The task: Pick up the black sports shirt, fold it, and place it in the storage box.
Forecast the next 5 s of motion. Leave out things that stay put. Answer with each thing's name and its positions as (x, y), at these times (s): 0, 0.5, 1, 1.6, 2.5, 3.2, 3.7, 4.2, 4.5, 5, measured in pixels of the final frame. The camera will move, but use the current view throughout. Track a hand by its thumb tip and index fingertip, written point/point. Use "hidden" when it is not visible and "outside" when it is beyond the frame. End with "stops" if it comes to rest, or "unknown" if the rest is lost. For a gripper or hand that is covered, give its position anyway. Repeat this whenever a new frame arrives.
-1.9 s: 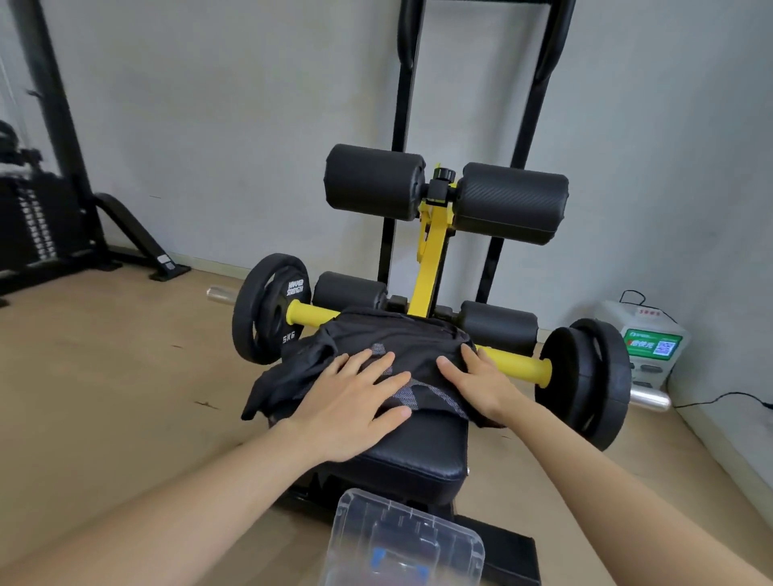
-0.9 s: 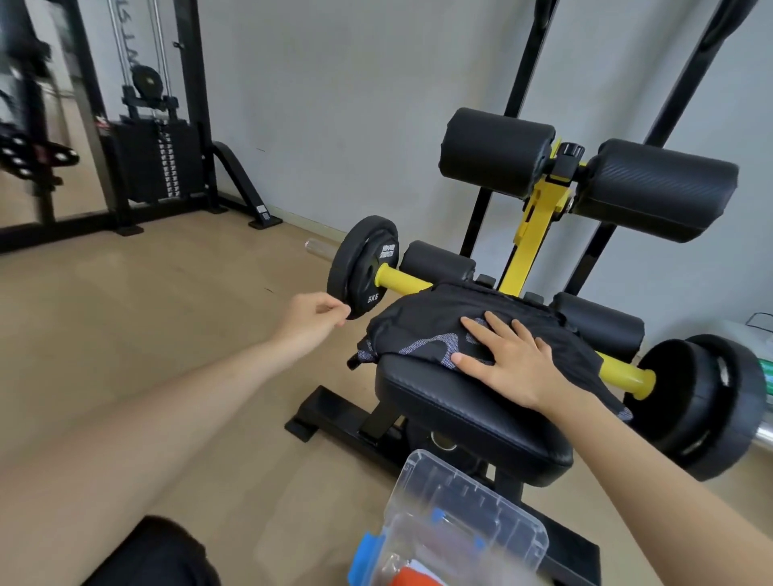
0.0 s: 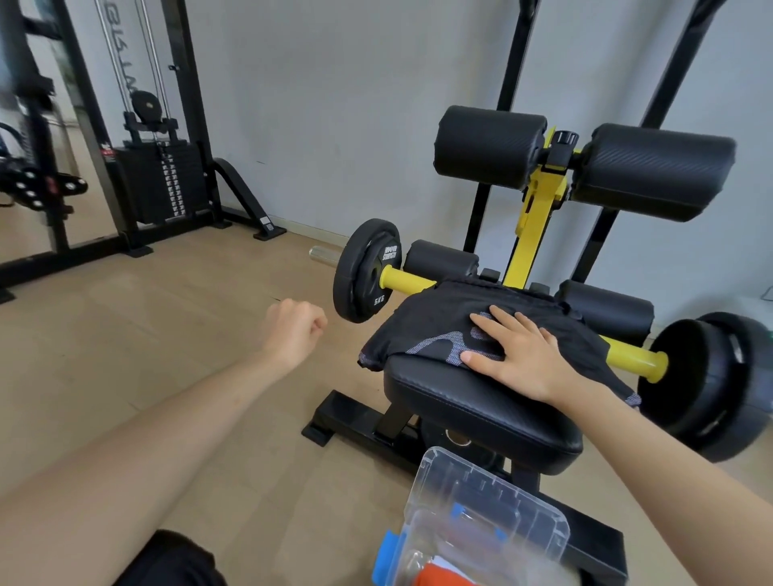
black sports garment with gray pattern: (471, 324) (494, 332) (515, 358) (489, 365) (566, 392) (564, 399) (501, 378) (491, 387) (502, 387) (487, 388)
left hand: (315, 322)/(325, 319) (463, 362)/(466, 340) (481, 376)/(475, 378) (618, 430)/(599, 419) (603, 410)/(593, 379) (555, 403)/(538, 365) (458, 409)/(464, 369) (476, 418)/(488, 373) (472, 382)/(466, 370) (445, 370)/(418, 375)
right hand: (464, 352)/(472, 312) (539, 392)/(533, 366) (575, 409)/(570, 396) (629, 435)/(611, 430) (705, 436)/(700, 395) (692, 346)/(678, 304) (504, 352)/(493, 309) (499, 412)/(487, 350) (550, 396)/(532, 359) (511, 423)/(512, 368)

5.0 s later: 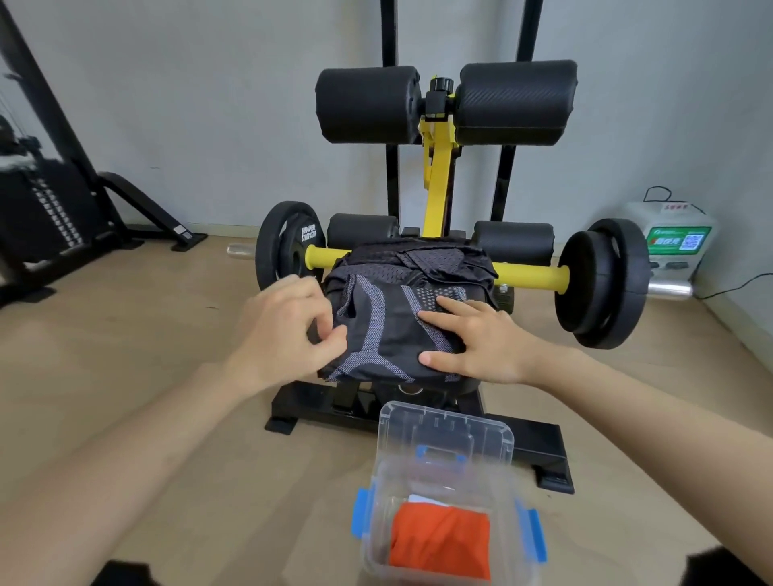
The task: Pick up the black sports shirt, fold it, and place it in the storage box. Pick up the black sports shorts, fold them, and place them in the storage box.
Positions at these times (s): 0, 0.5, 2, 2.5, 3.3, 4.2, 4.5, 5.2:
black sports garment with gray pattern: (393, 332) (413, 333) (408, 318) (414, 316) (430, 377) (453, 509) (437, 529) (447, 539)
left hand: (345, 325)/(324, 337) (400, 361)/(404, 310) (359, 350)/(376, 334) (399, 331)/(411, 314) (418, 398)/(430, 323) (431, 500)/(418, 463) (433, 554)/(430, 533) (425, 558)/(418, 545)
right hand: (419, 357)/(419, 309) (439, 328)/(446, 300) (418, 359)/(408, 299) (434, 343)/(427, 331) (456, 389)/(440, 340) (484, 504)/(482, 475) (454, 556)/(456, 559) (494, 551)/(493, 540)

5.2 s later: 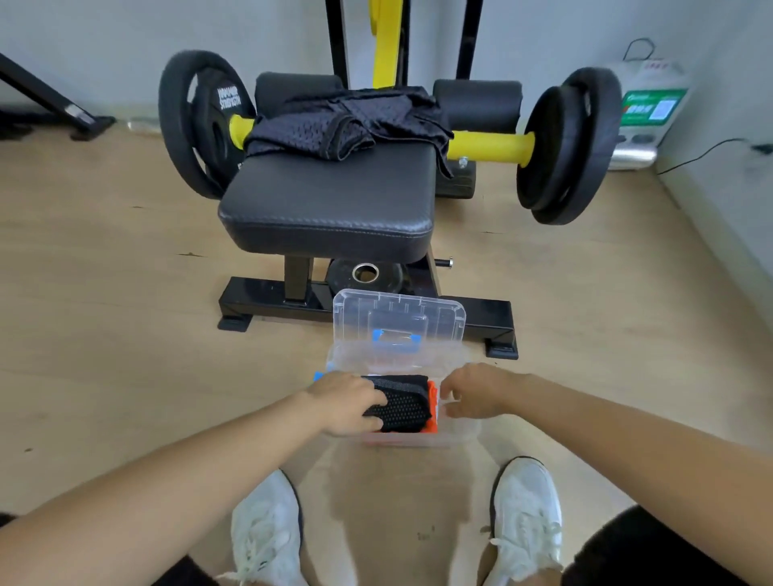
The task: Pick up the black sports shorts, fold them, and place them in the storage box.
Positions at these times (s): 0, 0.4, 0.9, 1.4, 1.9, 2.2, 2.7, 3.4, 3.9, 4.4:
black mesh sleeveless shirt: (348, 122) (348, 122) (355, 125) (345, 152) (336, 143) (339, 153) (407, 237) (399, 229) (332, 260) (375, 282)
left hand: (377, 421)/(372, 411) (399, 264)/(401, 265) (340, 150)/(324, 123) (334, 175)/(311, 196) (267, 91)/(290, 102) (261, 61)/(280, 77) (357, 45)/(387, 71) (335, 50)/(358, 82) (311, 64)/(335, 86) (330, 134)/(330, 134)
right hand: (441, 409)/(441, 400) (443, 239)/(452, 246) (401, 161)/(408, 121) (432, 161)/(435, 165) (404, 154)/(399, 116) (411, 165)/(403, 166) (456, 142)/(452, 105) (471, 55)/(474, 62) (362, 172)/(353, 125) (402, 102)/(404, 91)

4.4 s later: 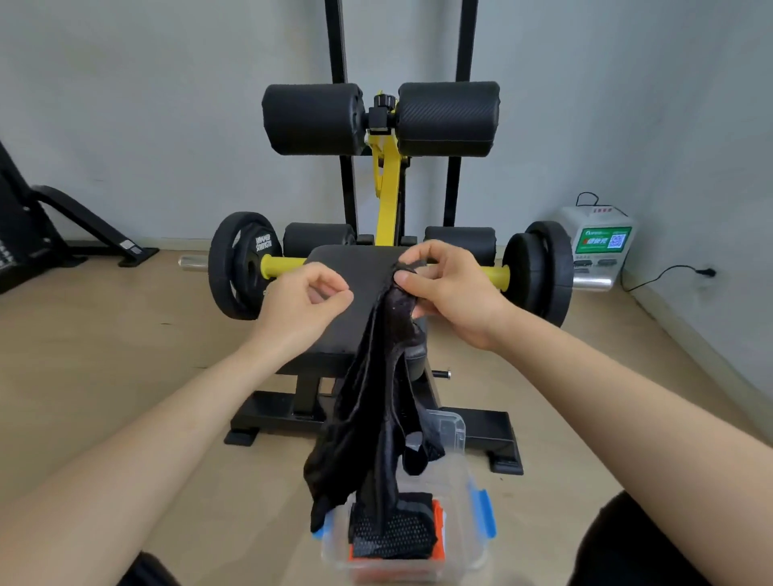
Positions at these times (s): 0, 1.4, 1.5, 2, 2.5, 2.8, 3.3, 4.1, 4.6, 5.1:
black mesh sleeveless shirt: (380, 399) (421, 396) (417, 391) (442, 381) (547, 386) (558, 408) (488, 424) (488, 407) (473, 392) (445, 388)
left hand: (349, 292)/(349, 292) (359, 328)/(376, 345) (353, 321)/(372, 332) (357, 338)/(375, 321) (510, 441)/(520, 405) (513, 391)/(512, 365) (473, 299)/(470, 300) (457, 331)/(457, 287) (475, 305)/(446, 324) (445, 278)/(418, 300)
right hand: (399, 275)/(401, 268) (465, 273)/(458, 272) (458, 314)/(449, 293) (464, 250)/(473, 271) (553, 232)/(566, 255) (546, 269)/(550, 285) (498, 300)/(506, 298) (484, 322)/(485, 311) (488, 320)/(509, 322) (430, 338)/(435, 329)

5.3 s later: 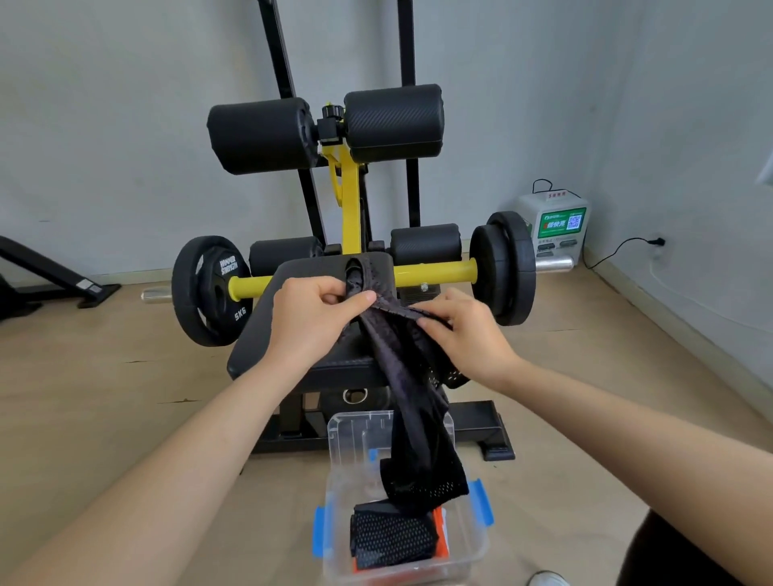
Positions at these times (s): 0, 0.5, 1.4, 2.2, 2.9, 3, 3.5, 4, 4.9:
black mesh sleeveless shirt: (411, 393) (411, 400) (349, 409) (337, 415) (342, 416) (341, 411) (320, 365) (320, 329) (325, 344)
left hand: (371, 290)/(359, 302) (307, 316)/(303, 321) (226, 314)/(215, 325) (220, 348)/(236, 330) (207, 339)/(218, 345) (214, 330)/(223, 336) (207, 250)/(212, 254) (236, 216)/(238, 220) (234, 281)/(243, 284)
right hand: (421, 319)/(408, 308) (440, 303)/(452, 307) (426, 282)/(429, 286) (414, 285)/(424, 299) (427, 291)/(436, 302) (423, 285)/(431, 296) (393, 219)/(403, 226) (377, 201)/(382, 206) (406, 262)/(400, 262)

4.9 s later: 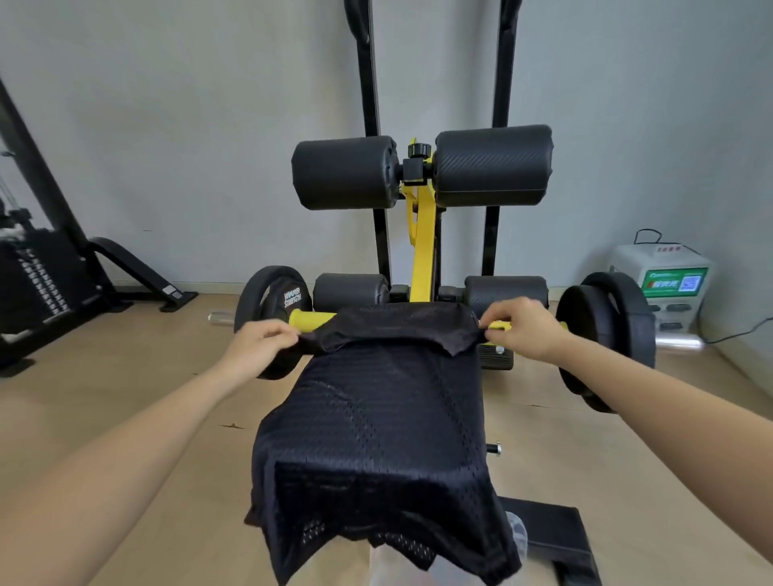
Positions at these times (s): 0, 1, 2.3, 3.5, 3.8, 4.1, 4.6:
black mesh sleeveless shirt: (384, 423) (400, 436) (429, 443) (413, 452) (423, 418) (418, 421) (412, 429)
left hand: (294, 333)/(303, 338) (407, 486)/(401, 487) (482, 435)/(502, 428) (549, 481)/(557, 471) (456, 465)/(477, 441) (453, 474)/(468, 465) (505, 483)/(478, 474)
right hand: (491, 334)/(484, 333) (496, 525)/(509, 533) (595, 497)/(575, 470) (607, 430)/(624, 446) (626, 390)/(615, 404) (604, 385)/(597, 397) (616, 372)/(614, 390)

